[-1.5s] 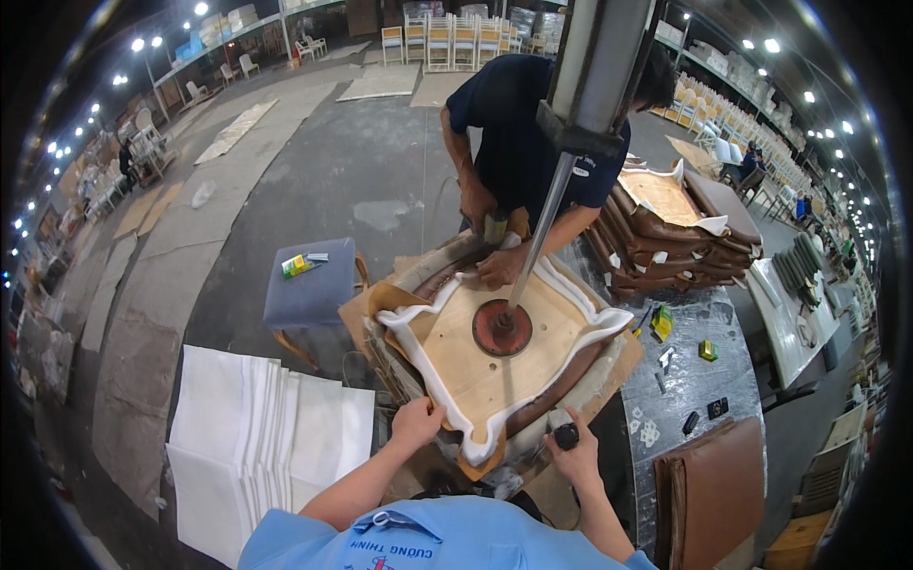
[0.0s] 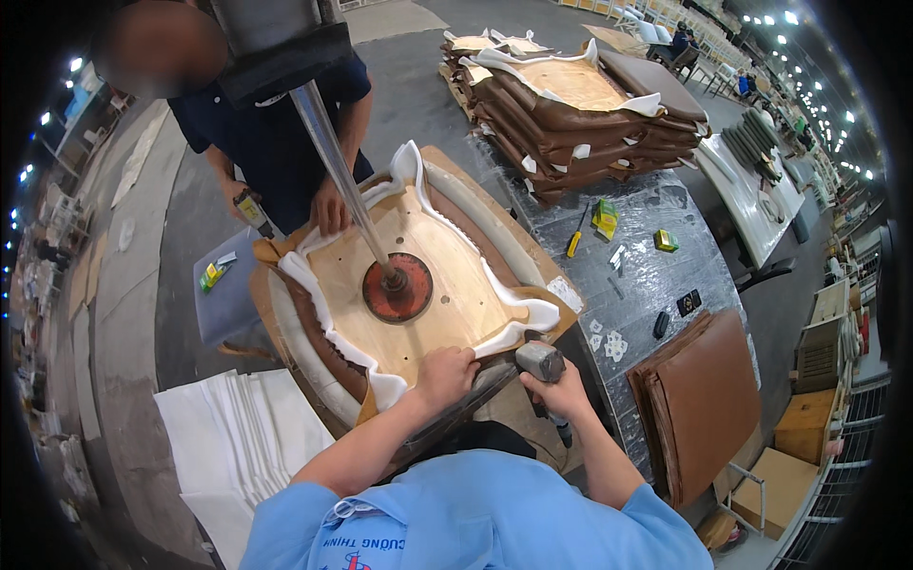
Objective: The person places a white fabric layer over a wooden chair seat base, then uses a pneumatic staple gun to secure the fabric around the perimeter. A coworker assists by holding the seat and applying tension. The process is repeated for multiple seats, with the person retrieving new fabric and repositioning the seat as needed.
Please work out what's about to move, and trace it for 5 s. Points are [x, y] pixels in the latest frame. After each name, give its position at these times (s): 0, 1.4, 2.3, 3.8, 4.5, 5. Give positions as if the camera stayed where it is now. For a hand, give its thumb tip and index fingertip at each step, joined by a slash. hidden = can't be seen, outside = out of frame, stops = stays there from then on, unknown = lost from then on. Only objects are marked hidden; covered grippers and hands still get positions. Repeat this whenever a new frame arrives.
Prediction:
gray pneumatic staple gun: [544, 370] [522, 340] [516, 342] [519, 370] [459, 384] [459, 386]
left hand: [477, 366]/[469, 364] [494, 356]/[484, 355] [489, 349]/[483, 353] [428, 401]/[416, 403] [429, 387]/[425, 391] [434, 397]/[431, 389]
right hand: [520, 377]/[529, 346] [502, 355]/[511, 351] [495, 350]/[506, 352] [497, 378]/[506, 348] [434, 394]/[450, 393] [438, 395]/[450, 395]

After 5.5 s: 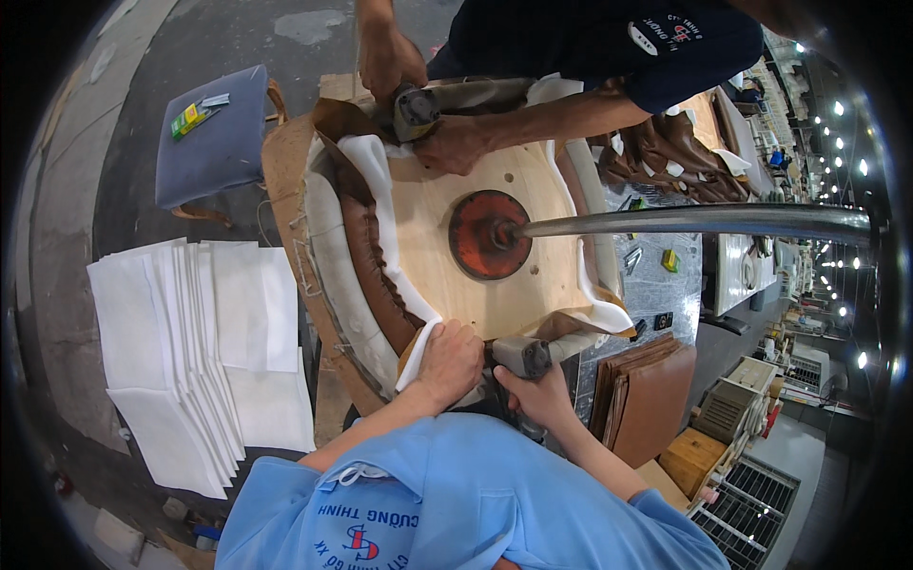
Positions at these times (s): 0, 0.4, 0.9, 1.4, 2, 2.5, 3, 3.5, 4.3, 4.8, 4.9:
gray pneumatic staple gun: [519, 365] [546, 382] [584, 342] [579, 324] [580, 328] [575, 321] [574, 327] [571, 331] [563, 333] stops
left hand: [480, 351]/[474, 352] [487, 341]/[480, 336] [540, 323]/[532, 313] [540, 316]/[537, 311] [540, 315]/[536, 311] [537, 319]/[533, 311] [537, 319]/[530, 316] [531, 324]/[525, 320] [525, 328]/[518, 323] [519, 332]/[514, 324] [518, 333]/[512, 323]
right hand: [494, 372]/[504, 369] [523, 384]/[534, 353] [567, 342]/[567, 338] [559, 334]/[564, 329] [562, 338]/[566, 330] [560, 333]/[566, 329] [556, 338]/[562, 332] [551, 342]/[558, 335] [541, 342]/[547, 337] [538, 348]/[543, 345] [536, 346]/[542, 342]

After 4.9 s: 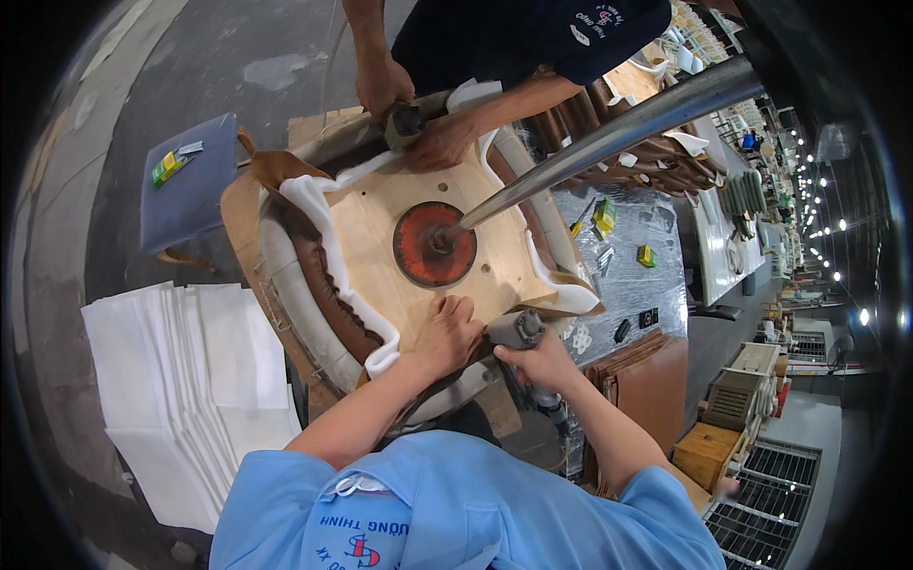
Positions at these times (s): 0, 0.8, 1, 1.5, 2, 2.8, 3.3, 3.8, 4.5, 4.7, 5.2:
gray pneumatic staple gun: [518, 338] [513, 343] [513, 350] [507, 350] [502, 357] [522, 380] [563, 419] [605, 337] [589, 340] [593, 340] [597, 335]
brown upholstered seat with plywood base: [432, 251] [433, 250] [433, 250] [433, 251] [434, 254] [429, 259] [434, 253] [448, 260] [479, 258] [493, 255] [449, 265]
padded gray seat mold on swivel board: [424, 264] [424, 264] [424, 264] [424, 264] [424, 264] [424, 264] [430, 268] [442, 270] [438, 262] [445, 256] [425, 266]
left hand: [480, 342]/[473, 333] [471, 340]/[464, 333] [470, 337]/[465, 333] [466, 330]/[463, 327] [465, 338]/[462, 333] [457, 421]/[463, 405] [476, 410]/[477, 362] [469, 389]/[443, 351] [457, 396]/[419, 373] [448, 396]/[421, 379] [321, 357]/[291, 352]
right hand: [496, 351]/[503, 348] [492, 354]/[500, 349] [491, 362]/[498, 352] [486, 363]/[496, 356] [479, 369]/[487, 361] [498, 383]/[508, 369] [543, 415]/[558, 398] [597, 333]/[600, 335] [594, 324]/[589, 328] [599, 324]/[595, 329] [567, 264]/[563, 259]

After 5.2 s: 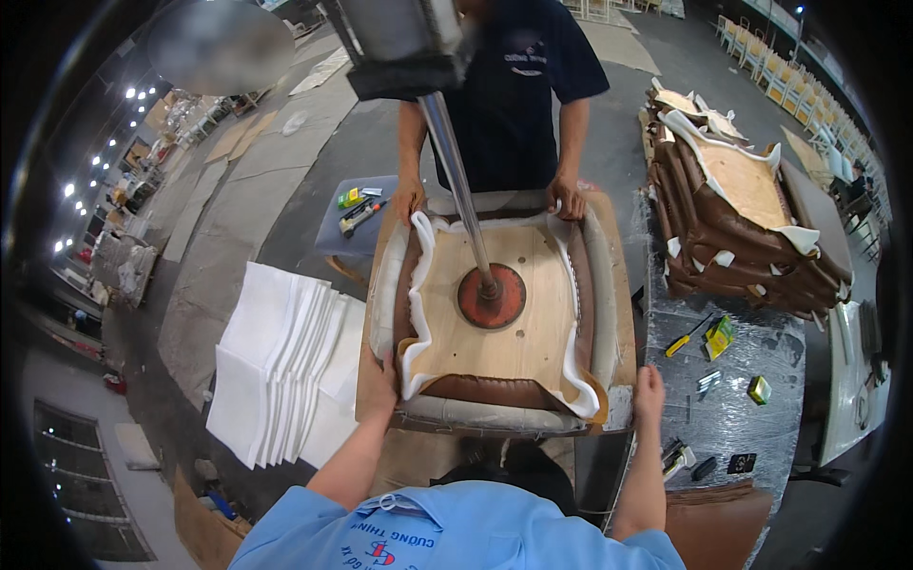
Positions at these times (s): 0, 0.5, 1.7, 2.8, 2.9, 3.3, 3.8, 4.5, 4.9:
brown upholstered seat with plywood base: [492, 311] [495, 311] [541, 258] stops
brown leather sheet with tan backing: [716, 530] [716, 530] [716, 530] [699, 554] [701, 548] [708, 536] [717, 538] [717, 539] [699, 537]
left hand: [386, 349]/[370, 339] [386, 347]/[368, 341] [360, 388]/[366, 381] [492, 429]/[500, 393] [497, 428]/[504, 393] [506, 429]/[512, 393] [512, 425]/[507, 395] [523, 437]/[522, 408] [614, 525]/[640, 505]
right hand: [643, 365]/[646, 363] [617, 371]/[636, 370] [619, 465]/[626, 465] [695, 515]/[706, 505] [699, 517]/[709, 503] [701, 515]/[710, 508] [719, 533]/[716, 536] [737, 537]/[739, 534] [681, 564]/[678, 563]

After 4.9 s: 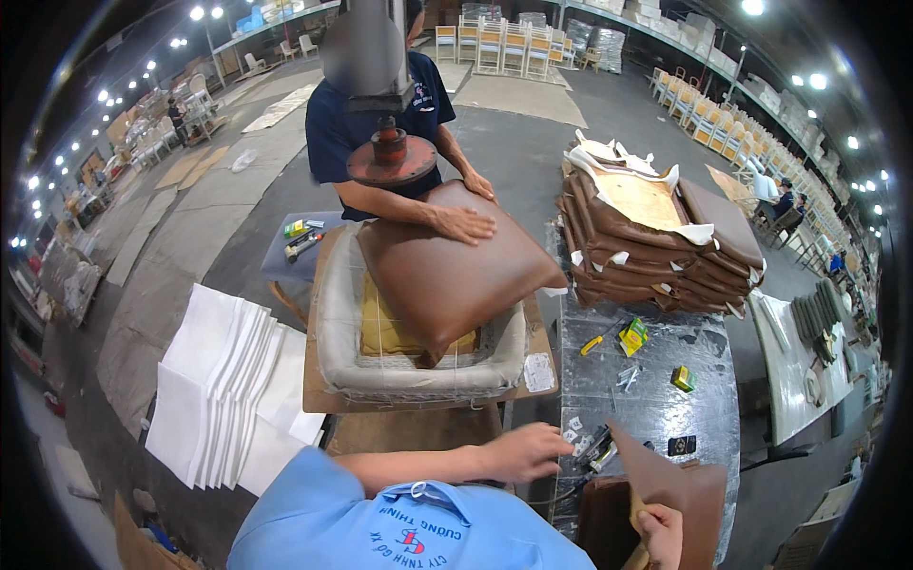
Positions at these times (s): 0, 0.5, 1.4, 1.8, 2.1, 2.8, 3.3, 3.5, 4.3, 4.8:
padded gray seat mold on swivel board: [419, 313] [419, 313] [419, 313] [419, 313] [419, 313] [414, 300] [420, 295] [419, 294] [386, 282] [325, 255]
brown leather sheet with tan backing: [649, 492] [507, 509] [455, 476] [462, 467] [466, 460] [489, 430] [458, 455] [457, 444] [416, 458] [400, 425]
left hand: [551, 471]/[571, 449] [500, 499]/[507, 495] [428, 458]/[434, 458] [420, 451]/[434, 449] [428, 448]/[441, 445] [467, 441]/[468, 445] [440, 469]/[433, 468] [440, 484]/[426, 477] [346, 481]/[337, 484] [284, 416]/[283, 412]
right hand: [639, 515]/[635, 516] [522, 506]/[525, 503] [473, 462]/[471, 465] [491, 437]/[486, 446] [494, 433]/[489, 439] [502, 405]/[498, 395] [485, 420]/[480, 410] [491, 397]/[490, 388] [481, 408]/[478, 398] [503, 399]/[496, 390]

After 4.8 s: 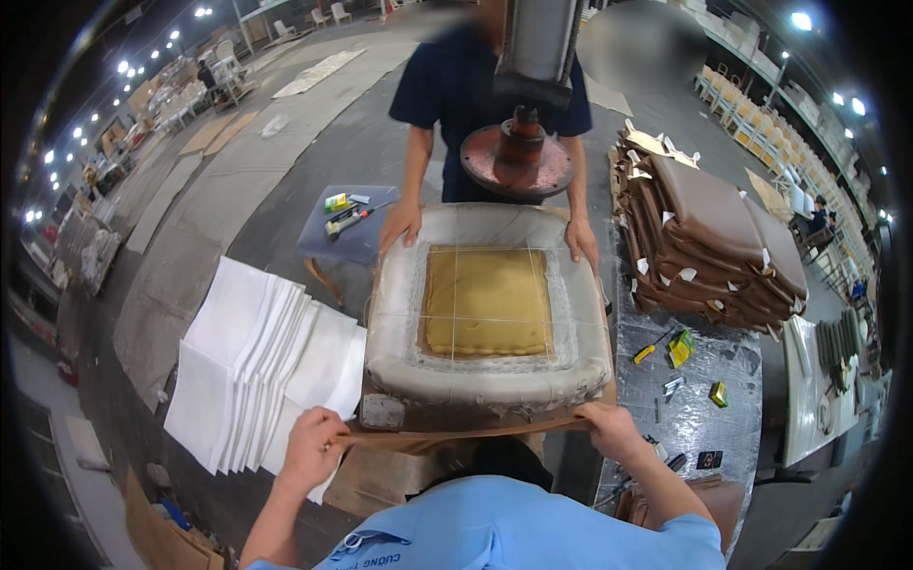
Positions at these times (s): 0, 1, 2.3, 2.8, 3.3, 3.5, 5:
brown leather sheet with tan backing: [464, 437] [479, 304] [479, 304] [479, 304] [479, 304] [479, 304] hidden
left hand: [345, 438]/[343, 433] [354, 223]/[343, 215] [414, 484]/[410, 500] [322, 501]/[324, 515] [273, 446]/[273, 457] [253, 427]/[244, 428] [223, 402]/[211, 388]
right hand: [581, 422]/[576, 411] [589, 207]/[591, 191] [509, 354]/[508, 339] [407, 378]/[407, 363] [404, 378]/[420, 374] [409, 380]/[424, 375] unknown

